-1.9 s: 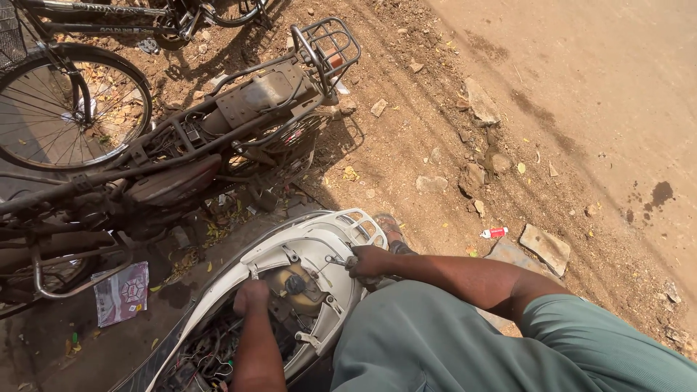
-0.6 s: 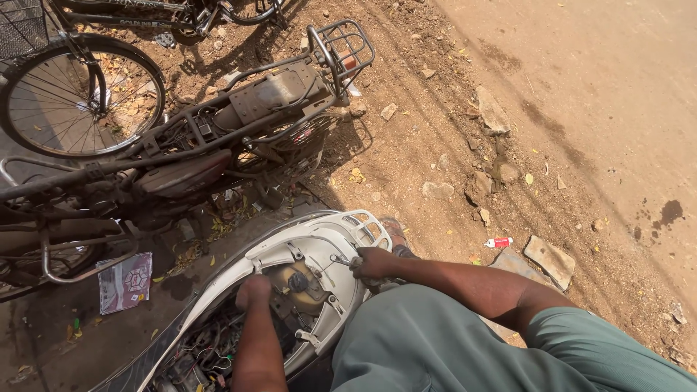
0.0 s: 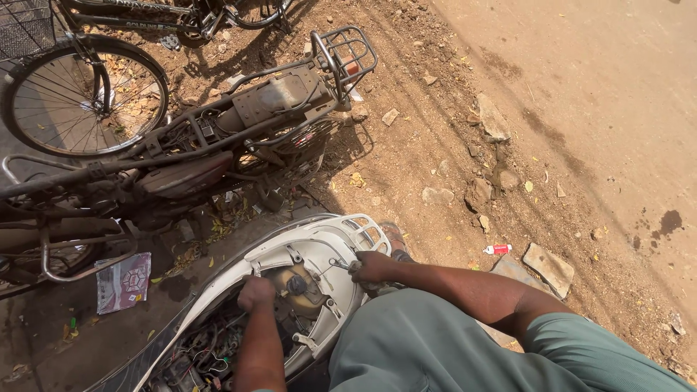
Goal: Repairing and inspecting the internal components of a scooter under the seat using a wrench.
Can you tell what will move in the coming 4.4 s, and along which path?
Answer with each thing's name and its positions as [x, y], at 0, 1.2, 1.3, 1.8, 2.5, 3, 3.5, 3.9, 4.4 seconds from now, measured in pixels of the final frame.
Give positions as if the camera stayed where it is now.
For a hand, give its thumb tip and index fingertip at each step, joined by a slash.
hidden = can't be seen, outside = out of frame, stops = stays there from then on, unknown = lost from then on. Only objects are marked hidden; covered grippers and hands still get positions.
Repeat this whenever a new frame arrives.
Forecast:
metal ring wrench with rag: [347, 267] [345, 267] [345, 267] [346, 266] [343, 255] [345, 255] [347, 254] [352, 253] [354, 255]
left hand: [260, 280]/[255, 285] [261, 283]/[260, 290] [260, 283]/[258, 289] [259, 280]/[257, 290] [247, 303]/[256, 298] [300, 324]/[288, 323] [300, 324]/[302, 327] [307, 326]/[303, 327] [312, 333]/[315, 337]

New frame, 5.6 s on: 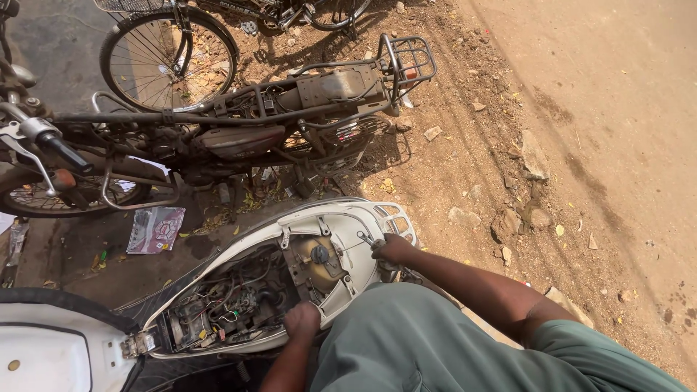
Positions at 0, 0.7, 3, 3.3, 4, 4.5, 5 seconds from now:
metal ring wrench with rag: [372, 243] [371, 242] [378, 224] [371, 225] [361, 233] [364, 234] [361, 240]
right hand: [374, 255]/[383, 247] [373, 255]/[380, 248] [382, 242]/[389, 231] [372, 244]/[377, 232] [363, 249]/[369, 237] [365, 249]/[374, 233] [362, 255]/[374, 240]

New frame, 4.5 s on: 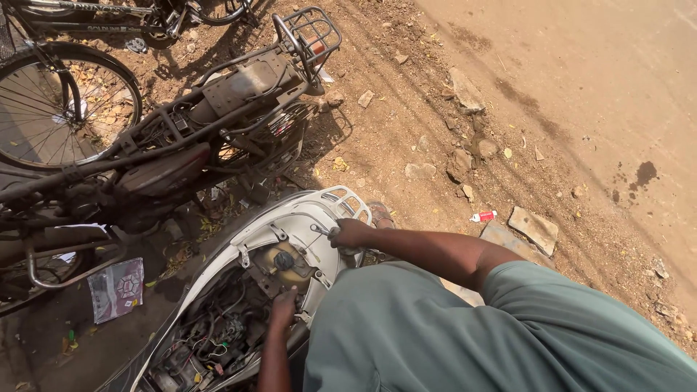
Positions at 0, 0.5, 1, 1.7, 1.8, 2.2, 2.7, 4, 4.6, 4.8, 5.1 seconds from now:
metal ring wrench with rag: [328, 232] [329, 238] [325, 236] [324, 238] [325, 237] [323, 233] [320, 249] [318, 252] [310, 232] stops
left hand: [291, 286]/[297, 297] [317, 299]/[306, 300] [318, 293]/[302, 291] [315, 295]/[314, 295] [317, 296]/[314, 297] [310, 296]/[307, 297] [316, 290]/[313, 289] [309, 292]/[305, 292] [312, 291]/[305, 287] [312, 295]/[305, 292] [311, 301]/[303, 297]
right hand: [332, 247]/[338, 227] [333, 253]/[341, 233] [331, 250]/[339, 233] [330, 252]/[337, 233] [330, 251]/[338, 233] [326, 248]/[332, 235] [324, 259]/[330, 244] [320, 262]/[328, 247] [318, 246]/[326, 221] [319, 241]/[328, 224] [315, 244]/[323, 226]

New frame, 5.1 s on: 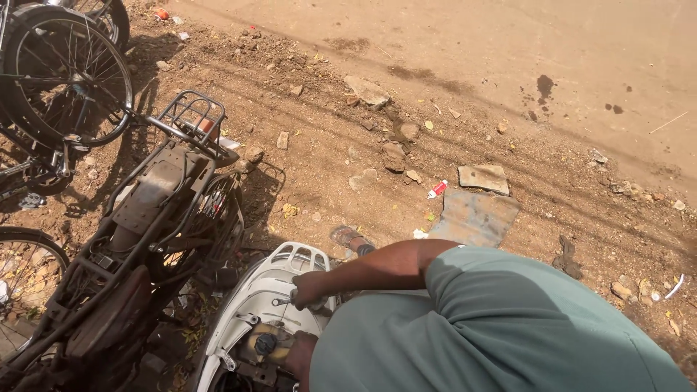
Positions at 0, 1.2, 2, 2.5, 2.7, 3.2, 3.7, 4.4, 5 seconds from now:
metal ring wrench with rag: [289, 301] [311, 315] stops
left hand: [330, 362]/[323, 363] [332, 354]/[335, 360] [333, 355]/[333, 359] [334, 356]/[330, 358] [333, 354]/[335, 358] [333, 348]/[332, 359] [324, 349]/[316, 352] [324, 352]/[322, 359] [328, 354]/[324, 358]
right hand: [300, 309]/[301, 288] [321, 324]/[322, 305] stops

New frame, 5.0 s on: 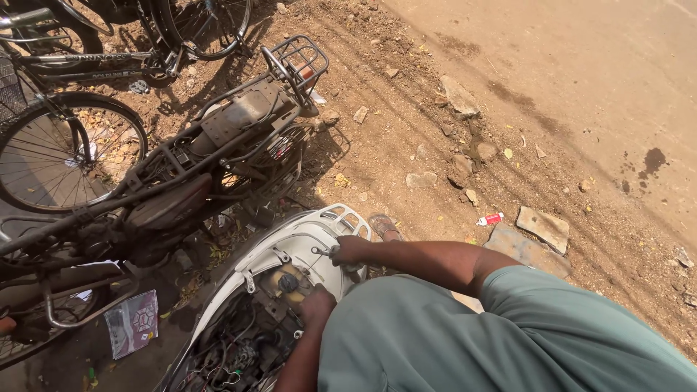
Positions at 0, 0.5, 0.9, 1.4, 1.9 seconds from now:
metal ring wrench with rag: [328, 253] [329, 258] [341, 241] [321, 240] [294, 255]
white scooter grab rail with rack: [330, 224] [330, 224] [333, 222] [328, 208] [277, 223]
left hand: [326, 293]/[320, 295] [325, 300]/[326, 308] [290, 333]/[299, 321] [294, 340]/[295, 336] [294, 341]/[294, 340]
right hand: [335, 265]/[341, 248] [338, 269]/[344, 252] [343, 255]/[349, 241] [330, 255]/[331, 238] [306, 260]/[305, 247]

